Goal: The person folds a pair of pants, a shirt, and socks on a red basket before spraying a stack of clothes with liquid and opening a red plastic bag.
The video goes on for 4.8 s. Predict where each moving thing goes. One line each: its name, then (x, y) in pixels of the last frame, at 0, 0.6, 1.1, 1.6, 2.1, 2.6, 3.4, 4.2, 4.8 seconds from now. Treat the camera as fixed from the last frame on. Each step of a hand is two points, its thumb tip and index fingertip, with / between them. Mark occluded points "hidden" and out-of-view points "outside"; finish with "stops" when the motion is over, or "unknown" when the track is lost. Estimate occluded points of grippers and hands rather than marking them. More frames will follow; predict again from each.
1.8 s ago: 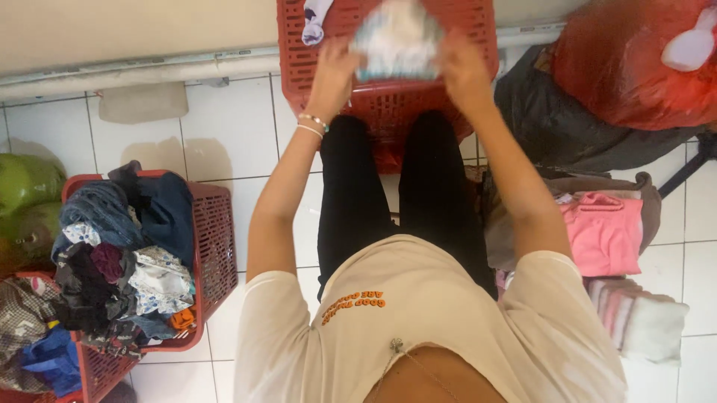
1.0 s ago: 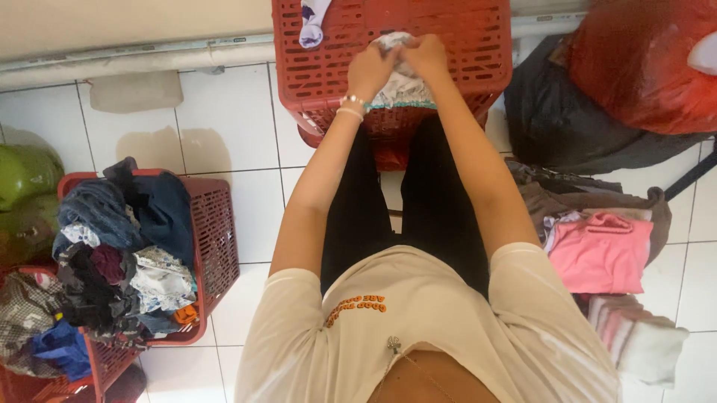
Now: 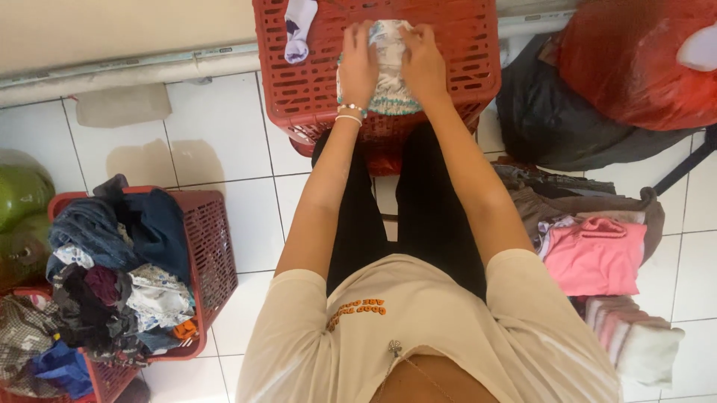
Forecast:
white patterned baby pants with teal trim: (389, 67) (388, 65) (396, 69) (399, 68) (395, 66) (408, 60) (405, 80) (410, 119) (452, 192)
left hand: (372, 44)/(368, 22) (374, 74)/(379, 50) (361, 126)/(367, 92) (363, 61)/(362, 53) (361, 54)/(353, 33) (402, 68)/(396, 36) (409, 90)/(402, 60) (403, 121)/(385, 89) (452, 194)/(477, 194)
right hand: (409, 50)/(402, 29) (408, 74)/(415, 39) (429, 107)/(421, 97) (442, 52)/(446, 46) (428, 44)/(442, 30) (402, 65)/(446, 44) (419, 78)/(449, 46) (417, 141)/(418, 119) (501, 217)/(475, 201)

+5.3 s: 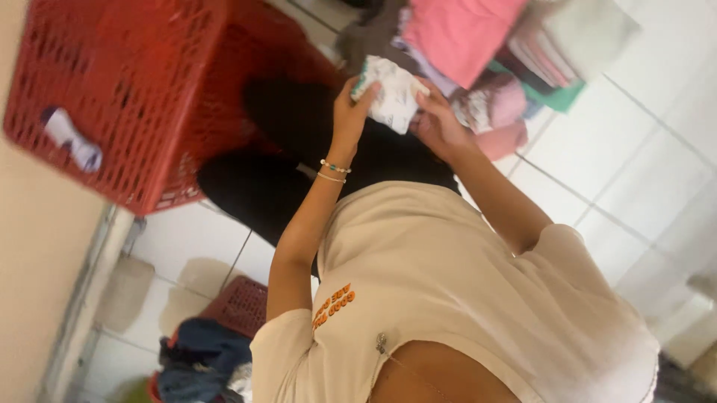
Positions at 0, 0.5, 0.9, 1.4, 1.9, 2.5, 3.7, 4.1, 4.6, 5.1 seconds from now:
white patterned baby pants with teal trim: (390, 93) (521, 81) (495, 83) stops
white and purple socks: (72, 140) (72, 140) (72, 140) (72, 140) (145, 176) (258, 163) (260, 163) (263, 153) (268, 141) (279, 179)
left hand: (379, 92)/(376, 79) (430, 83)/(432, 71) (389, 77)/(392, 71) (116, 141)/(103, 147) (119, 202)/(107, 204) (188, 210)/(170, 209) (195, 222)/(198, 205) (220, 202)/(208, 200) (231, 207)/(219, 212) (221, 224)/(210, 235)
right hand: (414, 94)/(400, 85) (553, 76)/(547, 66) (555, 77)/(546, 81) (382, 95)/(385, 86) (284, 162)/(276, 158) (220, 211)/(203, 198) (216, 196)/(210, 193) (207, 195)/(198, 196) (225, 183)/(225, 177) (231, 212)/(205, 196)

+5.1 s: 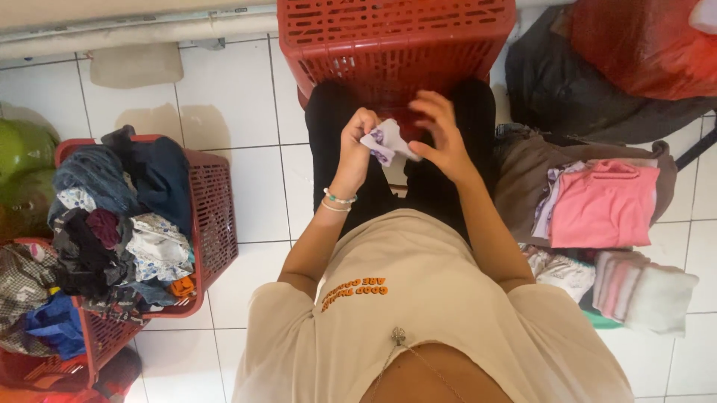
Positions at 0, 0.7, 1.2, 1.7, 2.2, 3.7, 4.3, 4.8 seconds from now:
white and purple socks: (388, 141) (410, 134) (420, 136) (434, 126) (424, 123) (415, 131) (410, 126) (407, 136)
left hand: (379, 136)/(368, 133) (375, 145)/(369, 138) (407, 147)/(402, 130) (389, 146)/(391, 126) (367, 130)/(352, 135) (404, 139)/(408, 137) (399, 142)/(395, 135) (395, 149)/(396, 133)
right hand: (412, 145)/(417, 115) (439, 125)/(438, 116) (426, 129)/(423, 125) (463, 114)/(456, 107) (470, 112)/(465, 106) (422, 133)/(416, 125) (409, 132)/(419, 132) (411, 130)/(422, 126)

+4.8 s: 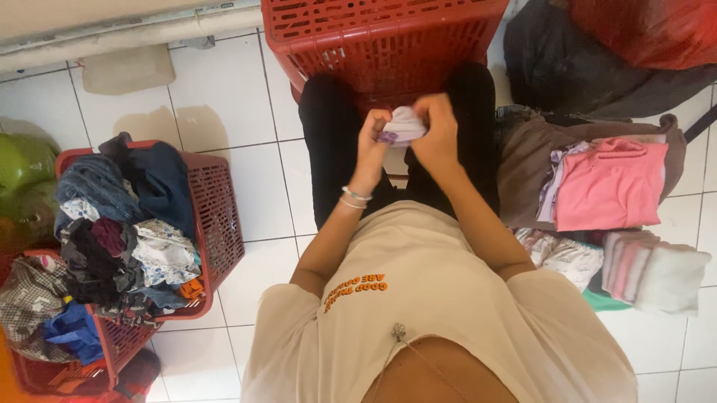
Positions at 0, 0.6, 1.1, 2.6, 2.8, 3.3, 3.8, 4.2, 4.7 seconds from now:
white and purple socks: (403, 127) (413, 123) (389, 99) (432, 118) (426, 125) (395, 115) (392, 105) (394, 83) (394, 60)
left hand: (393, 140)/(394, 124) (389, 121)/(391, 114) (326, 98)/(321, 97) (358, 88)/(345, 73) (398, 132)/(396, 102) (391, 113)/(394, 106) (388, 122)/(382, 98) (391, 79)/(383, 68) (386, 46)/(391, 37)
right hand: (409, 120)/(419, 115) (437, 109)/(408, 113) (437, 111)/(432, 96) (443, 101)/(440, 96) (427, 107)/(424, 104) (421, 117)/(429, 83) (406, 120)/(405, 101) (416, 67)/(416, 59) (402, 64)/(410, 65)

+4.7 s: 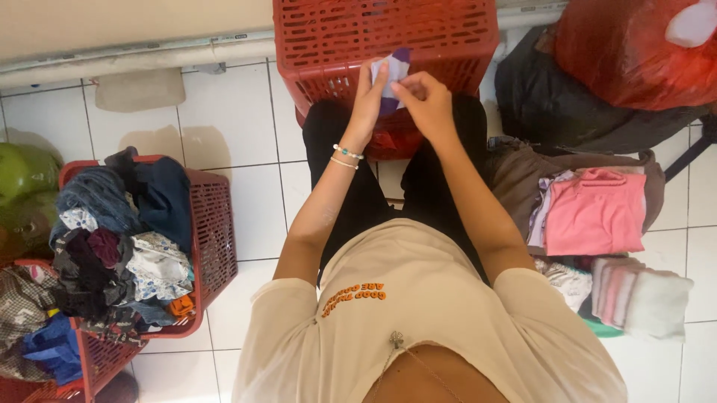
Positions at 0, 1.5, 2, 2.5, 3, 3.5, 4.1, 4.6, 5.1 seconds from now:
white and purple socks: (390, 81) (392, 93) (404, 114) (451, 138) (527, 224) (569, 311) (585, 308) (576, 299) (489, 209)
left hand: (382, 67)/(386, 59) (387, 93)/(387, 84) (391, 111)/(396, 106) (445, 133)/(448, 120) (495, 202)/(512, 183) (491, 199)/(497, 196) (484, 191)/(487, 190) (480, 190)/(481, 189) (463, 135)/(467, 129)
right hand: (397, 84)/(405, 85) (399, 92)/(401, 85) (418, 111)/(414, 103) (458, 140)/(476, 115) (506, 228)/(528, 209) (549, 299)/(557, 318) (558, 291)/(573, 316) (542, 279)/(556, 289) (532, 252)/(571, 268)

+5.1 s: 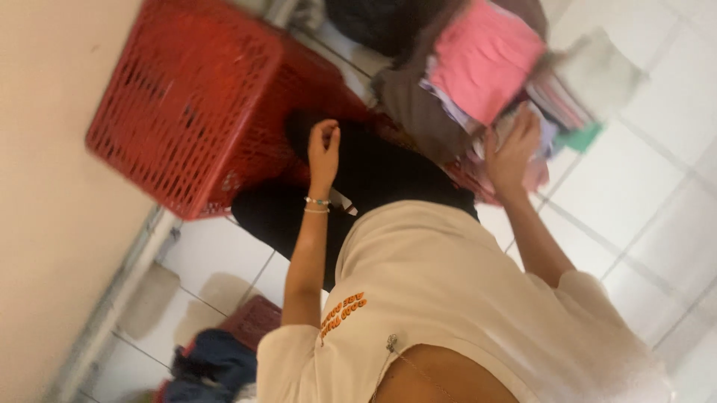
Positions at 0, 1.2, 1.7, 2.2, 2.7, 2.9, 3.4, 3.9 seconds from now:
white spray bottle with purple nozzle: hidden hidden hidden outside (210, 142) (226, 207) (259, 268) (275, 279)
left hand: (335, 131)/(334, 125) (169, 94)/(152, 72) (180, 117)/(184, 107) (193, 115)/(196, 111) (199, 108)/(202, 110) (203, 105)/(205, 108) (222, 112)/(221, 112) (201, 66)/(200, 66)
right hand: (482, 133)/(521, 110) outside outside outside (216, 159)/(247, 148) (232, 213)/(261, 201) (272, 245)/(290, 248) (290, 257)/(308, 264)

